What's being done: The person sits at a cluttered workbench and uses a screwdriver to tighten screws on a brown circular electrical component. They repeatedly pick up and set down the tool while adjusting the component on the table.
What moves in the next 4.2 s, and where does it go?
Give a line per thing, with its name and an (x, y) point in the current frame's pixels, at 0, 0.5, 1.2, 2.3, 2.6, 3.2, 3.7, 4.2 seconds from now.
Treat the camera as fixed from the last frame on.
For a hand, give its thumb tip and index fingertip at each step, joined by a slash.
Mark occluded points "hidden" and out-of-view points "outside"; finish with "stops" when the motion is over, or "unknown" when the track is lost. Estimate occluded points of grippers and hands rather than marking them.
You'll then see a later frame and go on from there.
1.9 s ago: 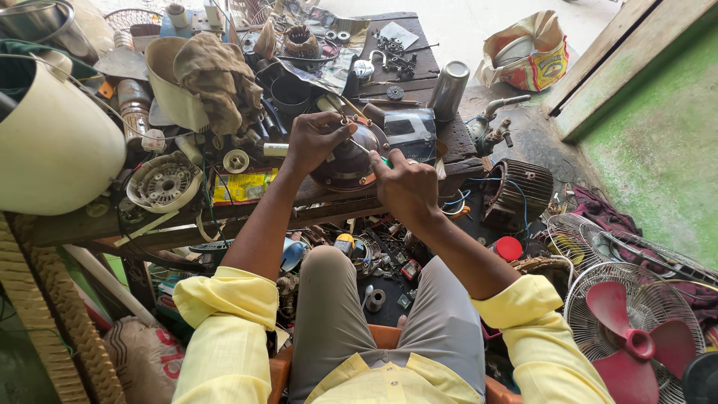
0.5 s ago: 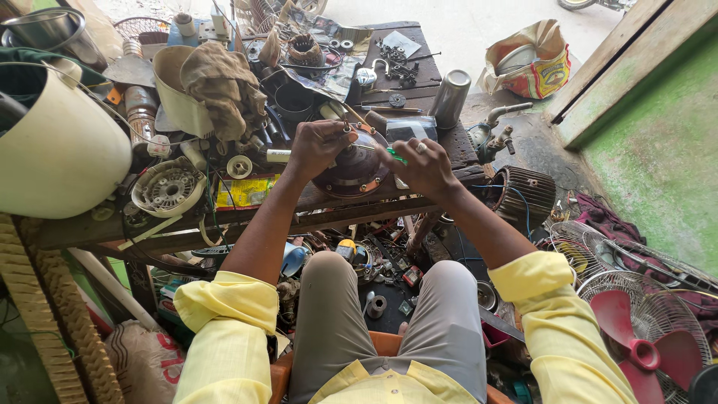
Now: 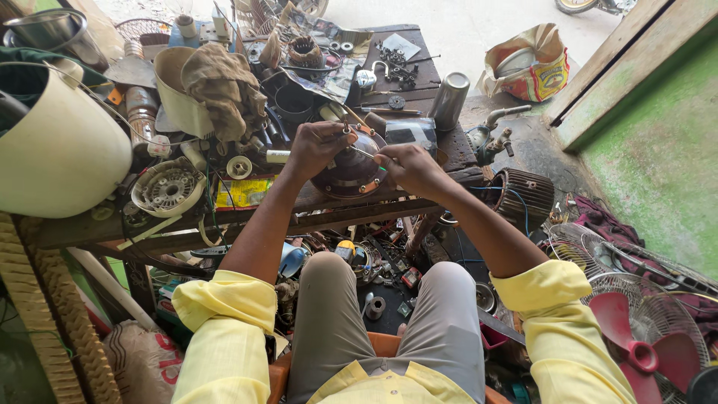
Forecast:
right hand: (377, 157)/(376, 160) (372, 158)/(366, 161) (379, 164)/(372, 151) (383, 155)/(364, 149) (383, 163)/(368, 150) (382, 165)/(371, 153) (381, 160)/(371, 148) (389, 153)/(371, 140)

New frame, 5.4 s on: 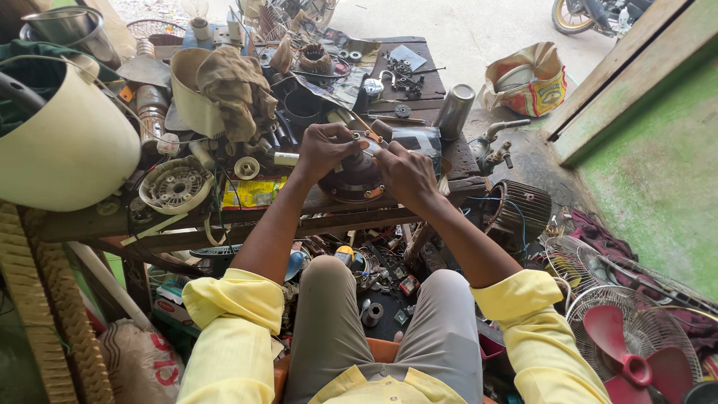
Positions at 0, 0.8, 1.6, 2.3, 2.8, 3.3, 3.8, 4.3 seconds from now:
green-handled screwdriver: hidden (413, 179) hidden hidden (396, 171) (408, 170) stops
left hand: (364, 144)/(357, 145) (366, 143)/(354, 145) (365, 143)/(359, 133) stops
right hand: (376, 161)/(378, 156) (376, 160)/(376, 151) (376, 153)/(381, 147) (364, 150)/(364, 145) (360, 146)/(366, 158) (365, 151)/(367, 154) (362, 148)/(366, 156) (363, 151)/(369, 160)

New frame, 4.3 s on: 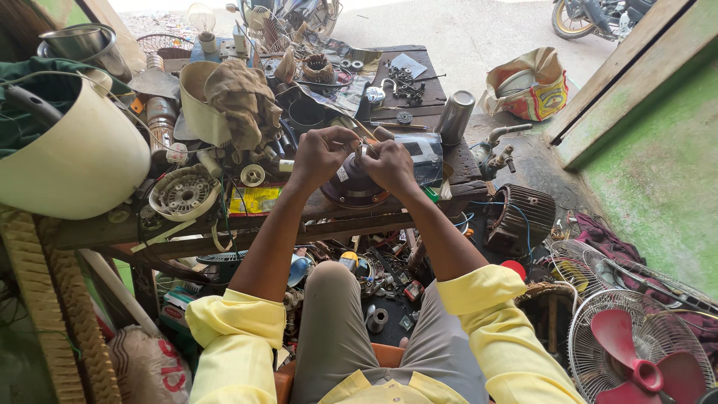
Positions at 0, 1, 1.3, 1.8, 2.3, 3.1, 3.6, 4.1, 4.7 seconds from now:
right hand: (361, 154)/(367, 164) (365, 156)/(359, 158) (360, 153)/(361, 163) (363, 154)/(364, 155) (364, 160)/(363, 141) (362, 152)/(363, 156) (364, 155)/(363, 150) (359, 158)/(358, 147) (364, 156)/(364, 158)

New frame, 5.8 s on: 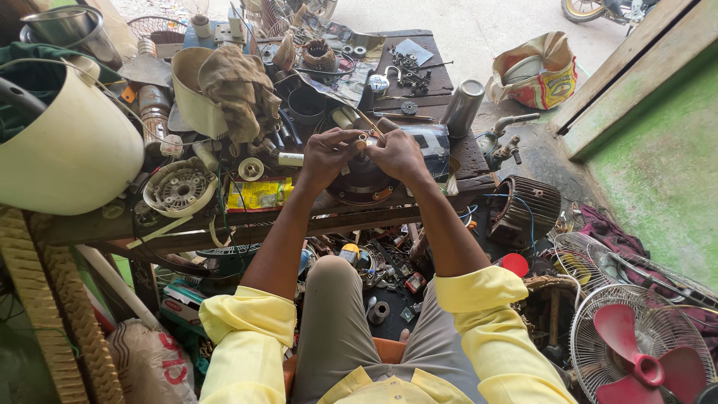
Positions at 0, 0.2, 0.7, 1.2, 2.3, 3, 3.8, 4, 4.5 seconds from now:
left hand: (363, 146)/(365, 135) (363, 146)/(364, 134) (360, 146)/(364, 133) (361, 145)/(364, 134) (361, 142)/(361, 131) (364, 141)/(363, 129) (375, 142)/(375, 140) (370, 142)/(371, 135) (380, 149)/(376, 139)
right hand: (368, 149)/(379, 158) (377, 147)/(380, 152) (367, 149)/(368, 148) (367, 151)/(378, 153) (379, 145)/(380, 144) (377, 143)/(380, 146) (380, 154)/(386, 158) (376, 163)/(383, 164) (388, 154)/(386, 154)

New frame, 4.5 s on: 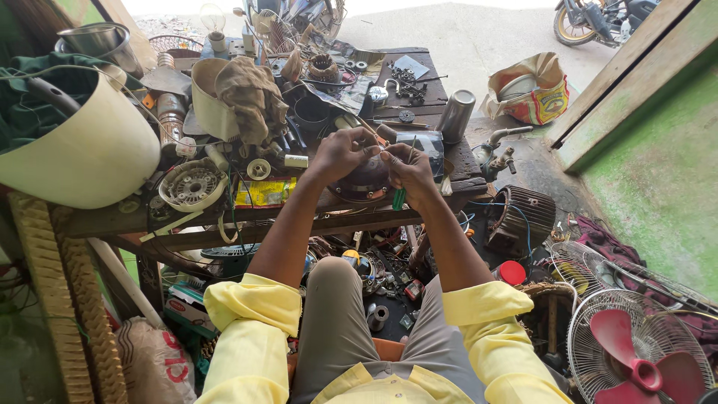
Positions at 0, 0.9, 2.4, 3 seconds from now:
green-handled screwdriver: (404, 180) (402, 188) (403, 160) hidden
left hand: (378, 150)/(374, 142) (376, 142)/(371, 139) (361, 155)/(359, 139) (338, 176)/(330, 175)
right hand: (385, 156)/(384, 156) (384, 164)/(385, 162) (402, 155)/(399, 140) (356, 146)/(354, 137)

